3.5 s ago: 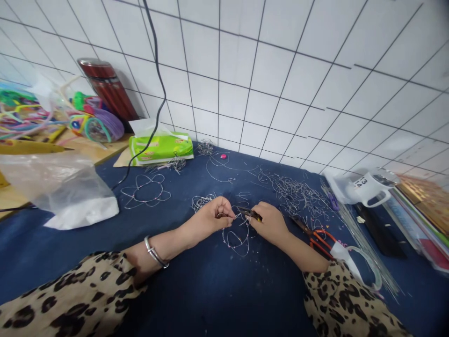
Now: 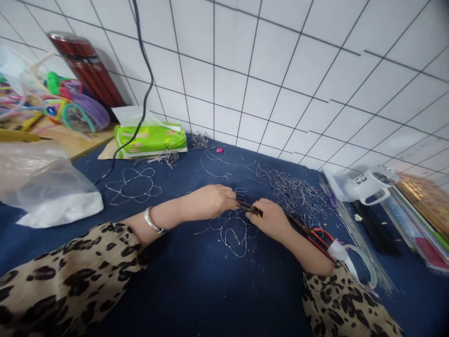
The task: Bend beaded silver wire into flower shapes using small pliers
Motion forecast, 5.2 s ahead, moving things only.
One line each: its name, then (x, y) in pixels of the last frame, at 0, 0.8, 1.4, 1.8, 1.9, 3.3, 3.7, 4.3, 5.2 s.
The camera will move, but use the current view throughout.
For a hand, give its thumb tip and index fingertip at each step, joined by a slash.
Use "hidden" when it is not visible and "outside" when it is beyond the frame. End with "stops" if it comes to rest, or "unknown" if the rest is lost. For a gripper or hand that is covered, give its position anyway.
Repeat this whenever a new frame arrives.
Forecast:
small dark pliers: (251, 209) (253, 213) (251, 214) (251, 216) (251, 217) (255, 211) (255, 211) (260, 207) (259, 207)
beaded silver wire flower: (234, 232) (237, 238) (238, 237) (240, 236) (239, 236) (239, 234) (239, 231) (240, 225) (249, 227)
right hand: (249, 214)/(257, 217) (248, 222)/(255, 221) (246, 225)/(255, 222) (249, 225)/(254, 223) (249, 226)/(254, 224) (249, 224)/(249, 213) (249, 222)/(246, 217) (252, 218)/(251, 213) (254, 218)/(249, 209)

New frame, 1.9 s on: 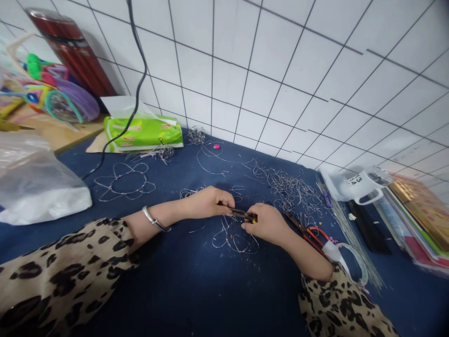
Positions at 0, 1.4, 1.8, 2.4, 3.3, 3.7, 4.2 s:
small dark pliers: (247, 215) (251, 210) (252, 210) (257, 206) stops
beaded silver wire flower: (235, 234) (235, 233) (235, 230) (237, 223) (245, 226) stops
left hand: (231, 213)/(232, 213) (234, 212)/(234, 214) (231, 207)/(233, 211) (232, 198)/(230, 205) (242, 210)/(238, 214) (242, 212)/(237, 216) (243, 214)/(238, 218)
right hand: (245, 224)/(250, 222) (245, 222)/(245, 211) (246, 221)/(242, 216) (249, 216)/(247, 211) (250, 216)/(246, 207) (252, 215)/(248, 207) (253, 215)/(251, 213)

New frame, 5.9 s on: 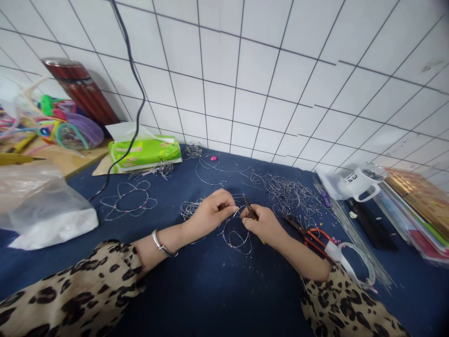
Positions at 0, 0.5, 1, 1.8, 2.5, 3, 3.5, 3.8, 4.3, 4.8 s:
small dark pliers: (252, 212) (264, 199) (258, 205) (246, 210) stops
beaded silver wire flower: (237, 231) (235, 223) (231, 218) stops
left hand: (236, 207)/(233, 211) (231, 199)/(231, 202) (229, 198)/(227, 201) (231, 196)/(229, 199) (234, 199)/(232, 201) (234, 202)/(233, 202) (233, 203)/(234, 202) (233, 204)/(234, 203) (235, 205)/(235, 202) (235, 207)/(234, 199)
right hand: (246, 220)/(243, 219) (255, 202)/(249, 198) (252, 206)/(255, 208) (251, 213)/(256, 213) (249, 214)/(256, 213) (248, 216)/(254, 215) (246, 217)/(255, 218) stops

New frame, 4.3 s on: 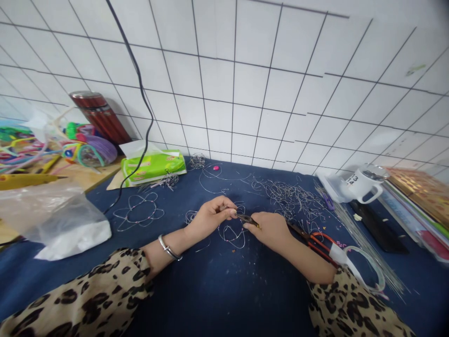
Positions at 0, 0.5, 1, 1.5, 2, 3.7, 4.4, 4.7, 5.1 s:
small dark pliers: (248, 220) (249, 218) (249, 217) (248, 216) (249, 217) (255, 224) (258, 223) (259, 221) (257, 215)
beaded silver wire flower: (232, 228) (233, 227) (234, 225) (235, 225) (235, 225) (243, 232) stops
left hand: (235, 211)/(235, 209) (236, 213)/(235, 205) (237, 213)/(234, 205) (237, 213)/(233, 207) (237, 213)/(233, 207) (239, 222)/(241, 208) (238, 234)/(232, 234) (235, 231)/(233, 232) (235, 226)/(242, 221)
right hand: (247, 224)/(256, 226) (247, 222)/(256, 225) (249, 220)/(257, 221) (249, 221)/(257, 222) (249, 222)/(257, 222) (258, 226)/(262, 227) (259, 226)/(266, 228) (260, 224)/(268, 225) (256, 220)/(264, 219)

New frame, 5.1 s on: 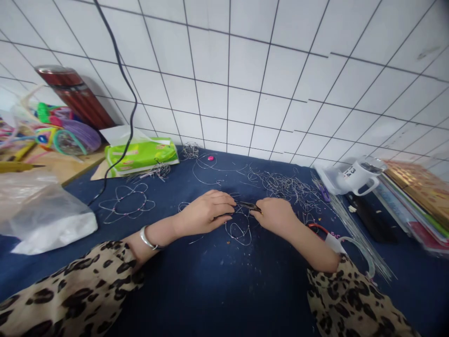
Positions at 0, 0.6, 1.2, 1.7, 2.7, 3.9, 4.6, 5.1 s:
left hand: (230, 218)/(238, 213) (230, 221)/(237, 214) (231, 222)/(241, 207) (229, 223)/(237, 211) (226, 220)/(236, 211) (198, 200)/(204, 198) (180, 200)/(181, 202) (184, 198)/(187, 202)

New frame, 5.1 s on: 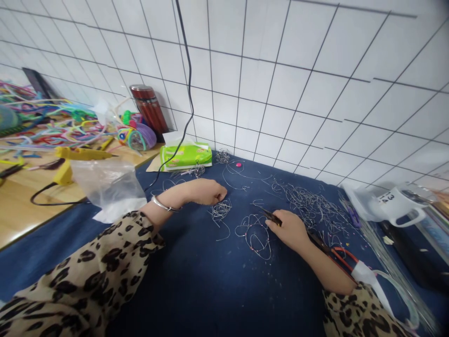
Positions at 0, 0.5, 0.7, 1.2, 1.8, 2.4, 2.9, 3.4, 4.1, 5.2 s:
small dark pliers: (274, 218) (275, 217) (275, 216) (274, 217) (274, 217) (288, 204) (297, 219) (291, 226) (290, 228) (295, 229)
short curved silver wire piece: hidden hidden hidden hidden (232, 197) (249, 211) (282, 222) (275, 230) (274, 228) (278, 235)
left hand: (217, 198)/(220, 202) (223, 196)/(228, 201) (224, 196)/(228, 201) (225, 201)/(225, 201) (226, 192)/(228, 193) (247, 205)/(250, 207) (280, 214)/(279, 219) (277, 216)/(277, 221) (279, 216)/(277, 220) (274, 230)/(278, 235)
right hand: (269, 221)/(277, 225) (270, 219)/(278, 225) (269, 218)/(278, 224) (269, 219)/(278, 225) (269, 220)/(278, 225) (284, 206)/(279, 203) (289, 222)/(284, 229) (281, 231)/(279, 234) (279, 231)/(278, 235) (282, 234)/(278, 232)

